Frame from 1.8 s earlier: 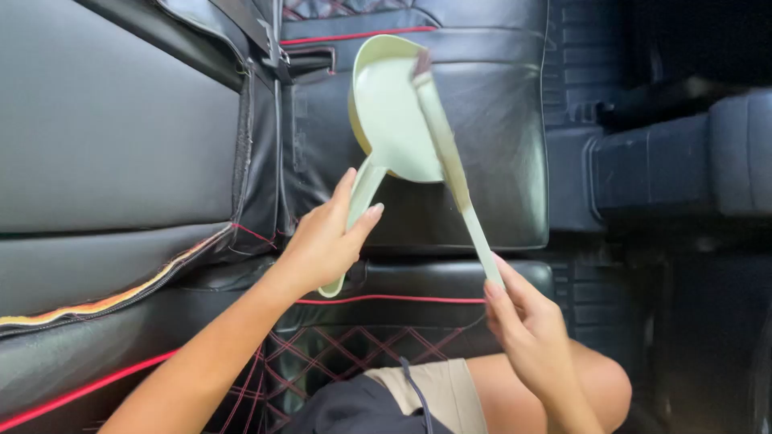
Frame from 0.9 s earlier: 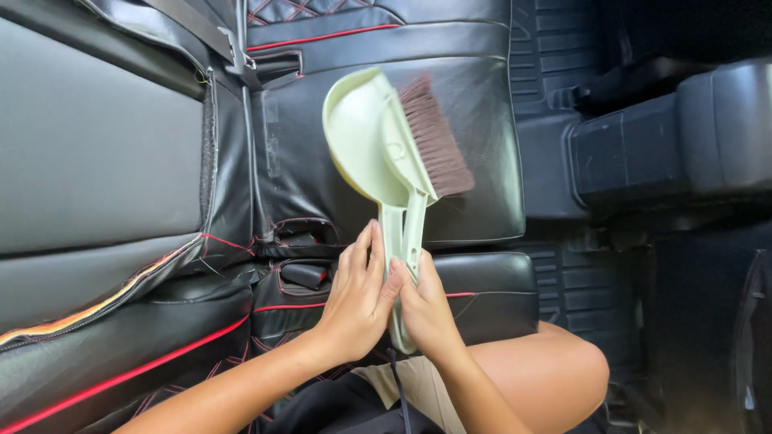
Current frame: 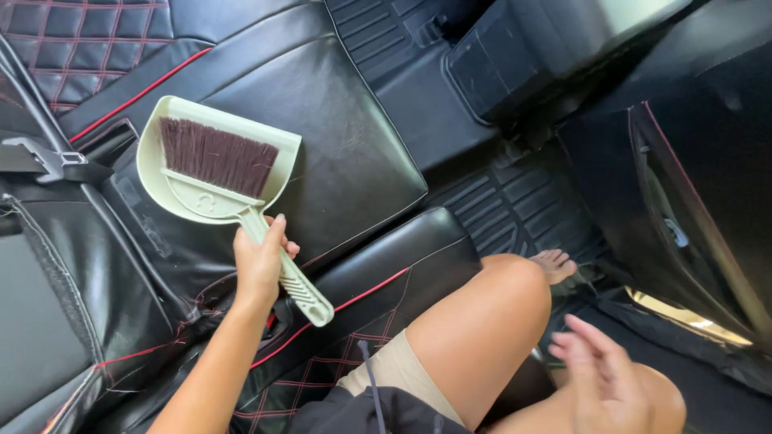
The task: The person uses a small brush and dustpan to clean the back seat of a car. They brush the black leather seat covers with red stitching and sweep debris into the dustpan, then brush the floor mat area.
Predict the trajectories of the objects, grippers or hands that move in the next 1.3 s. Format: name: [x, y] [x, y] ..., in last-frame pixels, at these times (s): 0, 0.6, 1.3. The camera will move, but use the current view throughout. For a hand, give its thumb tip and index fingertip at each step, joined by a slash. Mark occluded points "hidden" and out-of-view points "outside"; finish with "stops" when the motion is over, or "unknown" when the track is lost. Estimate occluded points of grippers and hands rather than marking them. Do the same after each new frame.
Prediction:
pale green dustpan: [220, 171] [396, 153] [551, 265]
green hand brush with brown bristles: [217, 175] [389, 158] [550, 267]
left hand: [280, 217]/[273, 224] [397, 251]/[387, 243] [503, 364]/[493, 335]
right hand: [577, 340]/[574, 318] [489, 303]/[478, 288] [596, 364]/[589, 349]

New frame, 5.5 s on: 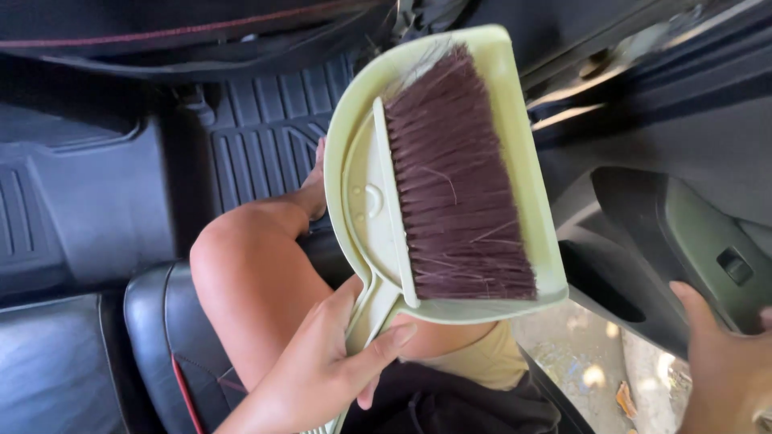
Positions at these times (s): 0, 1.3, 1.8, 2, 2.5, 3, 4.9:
pale green dustpan: [437, 193] [439, 196] [370, 205] [345, 211] [39, 304] outside outside
green hand brush with brown bristles: [432, 193] [440, 200] [371, 209] [346, 213] [53, 321] [8, 377] outside
dark gray car door: hidden [625, 197] [560, 211] [560, 211] hidden hidden hidden
left hand: [412, 327]/[398, 322] [411, 332]/[408, 306] [381, 334]/[369, 313] [369, 339]/[350, 328] [169, 398]/[180, 363] outside/[133, 396] outside

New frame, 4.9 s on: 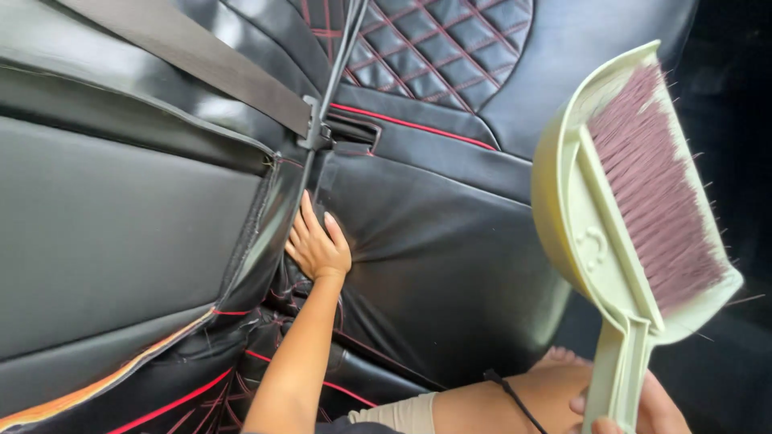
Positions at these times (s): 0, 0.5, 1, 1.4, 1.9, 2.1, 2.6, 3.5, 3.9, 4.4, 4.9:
pale green dustpan: [621, 211] [519, 228] [450, 196] [432, 120] [441, 110] [438, 109] [439, 118] [355, 401] [346, 366] [357, 368] [351, 371]
green hand brush with brown bristles: [633, 211] [519, 225] [446, 202] [430, 128] [439, 112] [437, 112] [438, 114] [355, 407] [346, 374] [353, 374] [348, 381]
left hand: [328, 217]/[303, 194] [328, 221]/[302, 197] [318, 305]/[285, 278] [322, 296]/[280, 280] [335, 303]/[286, 278] [333, 303]/[286, 276] [325, 293]/[288, 275] [414, 433]/[409, 404] [420, 405]/[405, 380] [422, 408]/[427, 391] [415, 405]/[422, 393]
right hand: [597, 412]/[583, 398] [524, 381]/[530, 331] [518, 344]/[511, 275] [493, 243]/[490, 191] [496, 217]/[493, 185] [493, 214]/[492, 186] [500, 206]/[494, 185] outside/[438, 421] [451, 432]/[426, 394] [473, 433]/[456, 411] outside

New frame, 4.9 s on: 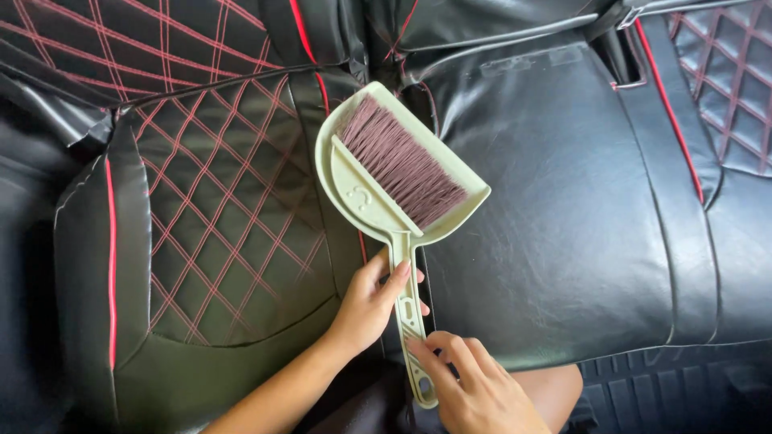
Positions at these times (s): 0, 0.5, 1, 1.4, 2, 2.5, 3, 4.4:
pale green dustpan: [397, 177] [397, 175] [395, 163] [394, 164] [392, 179] [333, 161] [316, 162] [209, 212]
green hand brush with brown bristles: [388, 178] [388, 175] [386, 163] [385, 168] [400, 161] [671, 89] [415, 125] [460, 86]
left hand: [408, 263]/[414, 266] [394, 255]/[417, 257] [395, 255]/[413, 243] [402, 259]/[415, 241] [387, 263]/[385, 232] [326, 254]/[323, 212] [299, 249]/[297, 210] [196, 302]/[212, 271]
right hand: [459, 375]/[413, 339] [443, 405]/[422, 360] [427, 371]/[421, 317] [453, 386]/[442, 325] [466, 322]/[477, 256] [727, 233]/[741, 196] [506, 266]/[502, 207] [531, 224]/[531, 168]

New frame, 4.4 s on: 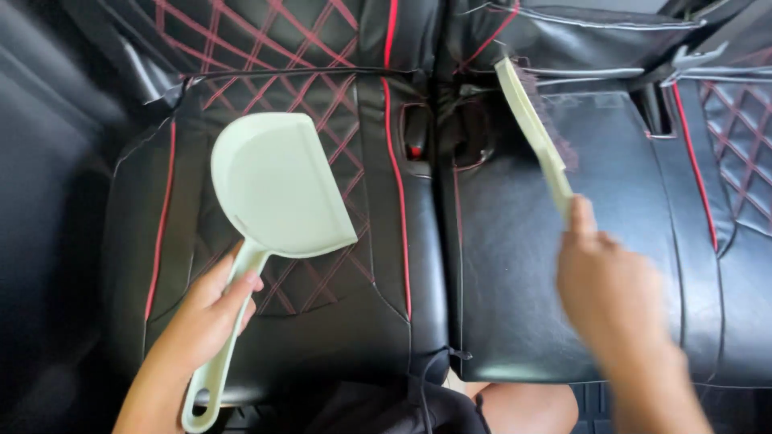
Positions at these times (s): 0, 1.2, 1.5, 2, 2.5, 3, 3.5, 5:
pale green dustpan: [277, 193] [199, 192] [193, 203] [210, 203] [129, 218] [95, 219] [131, 202] [209, 180]
green hand brush with brown bristles: [533, 118] [317, 119] [332, 91] [255, 91] [228, 115] [202, 151] [312, 155] [447, 204]
left hand: [253, 275]/[267, 249] [192, 278]/[198, 241] [182, 285]/[197, 265] [207, 285]/[219, 257] [120, 311]/[139, 281] [98, 312]/[115, 293] [121, 295]/[144, 283] [175, 274]/[194, 243]
right hand: [581, 249]/[585, 199] [388, 234]/[365, 188] [418, 184]/[411, 141] [365, 173]/[355, 134] [354, 202]/[340, 155] [333, 224]/[287, 186] [409, 255]/[381, 221] [609, 350]/[585, 280]

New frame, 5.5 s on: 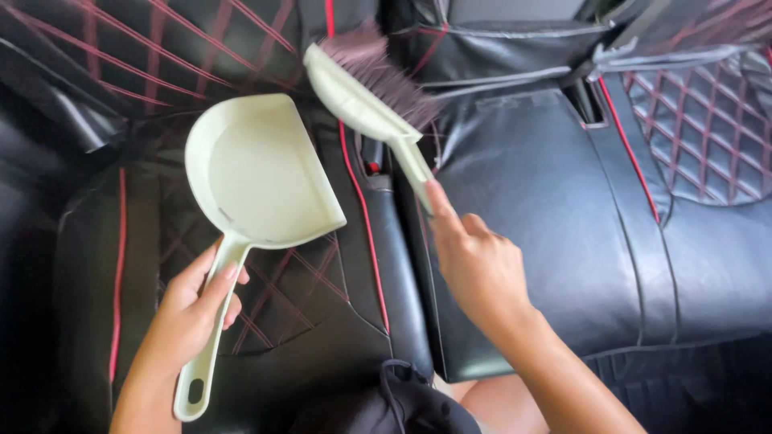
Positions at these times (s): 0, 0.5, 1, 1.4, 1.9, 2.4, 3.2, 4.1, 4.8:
pale green dustpan: [259, 178] [361, 187] [441, 181] [449, 184] [478, 176] [559, 194] [584, 219] [408, 196] [427, 210]
green hand brush with brown bristles: [365, 94] [478, 31] [744, 117] outside [699, 149] outside outside [566, 208] [486, 196]
left hand: [233, 267]/[249, 246] [326, 270]/[330, 231] [406, 252]/[409, 222] [422, 259]/[421, 232] [441, 243]/[444, 217] [517, 253]/[517, 229] [542, 272]/[537, 243] [363, 268]/[369, 252] [388, 287]/[391, 247]
right hand: [435, 233]/[434, 185] [557, 214]/[569, 171] outside outside outside outside outside [662, 343]/[665, 293] [602, 328]/[594, 268]

